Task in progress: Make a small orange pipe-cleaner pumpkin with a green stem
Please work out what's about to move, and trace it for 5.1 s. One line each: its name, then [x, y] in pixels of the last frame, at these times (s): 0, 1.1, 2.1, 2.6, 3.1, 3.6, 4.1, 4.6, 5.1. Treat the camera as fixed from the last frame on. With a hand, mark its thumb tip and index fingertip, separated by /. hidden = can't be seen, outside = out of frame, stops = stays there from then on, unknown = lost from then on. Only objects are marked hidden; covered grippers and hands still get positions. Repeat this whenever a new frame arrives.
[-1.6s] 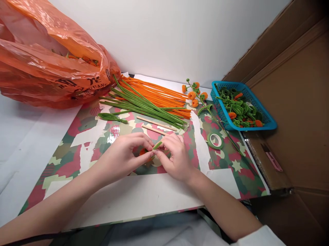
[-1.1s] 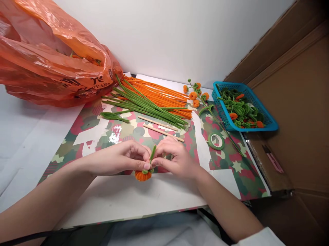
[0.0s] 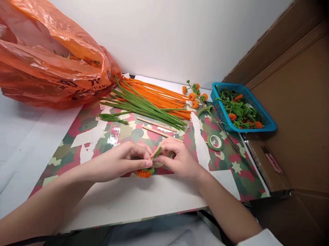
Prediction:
small orange pipe-cleaner pumpkin with green stem: [144, 173] [148, 176] [148, 169] [148, 164] [147, 171] [147, 166] [148, 165] [150, 164] [151, 167]
right hand: [152, 158]/[155, 162] [151, 157]/[156, 163] [154, 152]/[156, 157] [155, 149]/[157, 154] [154, 151]/[155, 155] [150, 155]/[161, 141] [154, 151]/[171, 143] [156, 148]/[174, 146] [156, 149]/[171, 146]

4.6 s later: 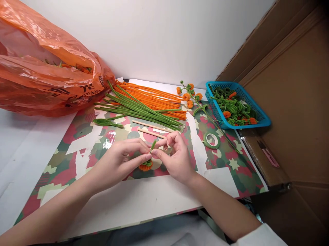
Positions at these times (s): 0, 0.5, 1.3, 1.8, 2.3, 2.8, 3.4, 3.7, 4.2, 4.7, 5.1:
small orange pipe-cleaner pumpkin with green stem: [145, 166] [146, 169] [137, 178] [138, 157] [139, 178] [138, 176] [141, 174] [137, 177] [139, 169] [144, 172] [134, 186]
left hand: [150, 155]/[150, 164] [153, 156]/[148, 158] [151, 163]/[143, 175] [151, 154]/[149, 161] [150, 158]/[145, 171] [149, 157]/[145, 170] [151, 157]/[148, 168] [151, 159]/[148, 170] [153, 158]/[149, 169] [154, 160]/[151, 164] [151, 169]/[146, 184]
right hand: [151, 150]/[169, 147] [151, 151]/[167, 147] [147, 158]/[167, 147] [150, 151]/[168, 149] [147, 158]/[163, 150] [147, 156]/[154, 158] [151, 153]/[157, 157] [150, 156]/[163, 151] [147, 156]/[165, 140] [148, 155]/[165, 142] [147, 163]/[162, 144]

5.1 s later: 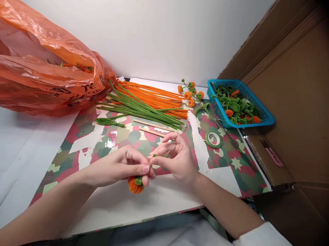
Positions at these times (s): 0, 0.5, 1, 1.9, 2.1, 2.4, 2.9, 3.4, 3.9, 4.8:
small orange pipe-cleaner pumpkin with green stem: [136, 184] [137, 178] [140, 178] [144, 174] [137, 181] [132, 180] [133, 176] [137, 176] [137, 175] [137, 178]
left hand: [152, 168]/[147, 183] [156, 162]/[150, 175] [156, 159]/[152, 170] [160, 163]/[154, 168] [156, 163]/[148, 175] [153, 161]/[152, 175] [153, 161]/[145, 177] [154, 158]/[149, 165] [155, 159]/[151, 168] [157, 159]/[153, 170]
right hand: [148, 162]/[163, 143] [148, 158]/[165, 144] [149, 155]/[166, 143] [151, 156]/[168, 146] [150, 160]/[165, 146] [152, 159]/[165, 147] [153, 155]/[167, 144] [152, 155]/[167, 144] [153, 154]/[166, 144] [155, 151]/[169, 144]

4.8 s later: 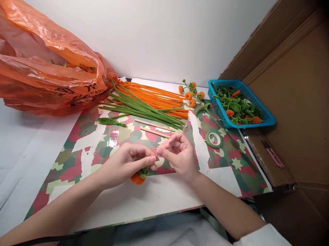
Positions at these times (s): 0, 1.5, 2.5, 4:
small orange pipe-cleaner pumpkin with green stem: [139, 177] [154, 154] [151, 155] [154, 151]
left hand: [158, 158]/[155, 169] [158, 158]/[157, 152] [153, 162]/[157, 154] [154, 152]/[159, 143]
right hand: [156, 150]/[170, 144] [164, 149]/[167, 134] [160, 154]/[157, 158] [162, 146]/[166, 155]

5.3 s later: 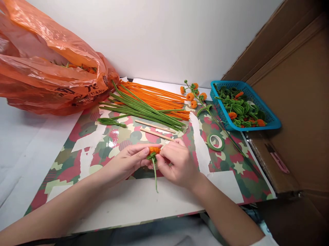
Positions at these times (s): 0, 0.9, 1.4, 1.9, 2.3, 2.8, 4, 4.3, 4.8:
left hand: [152, 150]/[162, 147] [155, 152]/[157, 154] [158, 154]/[158, 162] [155, 154]/[162, 156] [152, 152]/[160, 144] [157, 153]/[161, 152] [149, 156]/[151, 151] [152, 155]/[154, 148] [153, 158]/[158, 153]
right hand: [159, 154]/[166, 166] [157, 149]/[156, 155] [158, 150]/[163, 158] [160, 151]/[167, 163] [165, 146]/[166, 156] [157, 156]/[161, 164] [156, 157]/[152, 150] [156, 160]/[151, 158] [160, 163]/[151, 168]

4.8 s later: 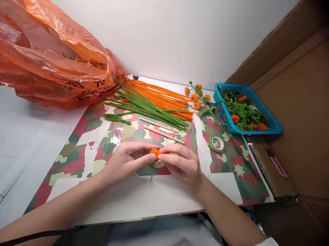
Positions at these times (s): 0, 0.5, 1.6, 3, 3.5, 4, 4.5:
small orange pipe-cleaner pumpkin with green stem: [155, 154] [156, 150] [156, 151] [156, 146] stops
left hand: [158, 155]/[162, 151] [154, 156]/[156, 145] [152, 154]/[153, 155] [153, 151]/[153, 146] [150, 151]/[154, 151] [152, 151]/[152, 148] [155, 150]/[157, 149]
right hand: [165, 161]/[156, 165] [160, 156]/[161, 149] [158, 153]/[159, 151] [158, 150]/[160, 150] [164, 152]/[160, 151] [163, 152]/[160, 150] [157, 151]/[158, 151]

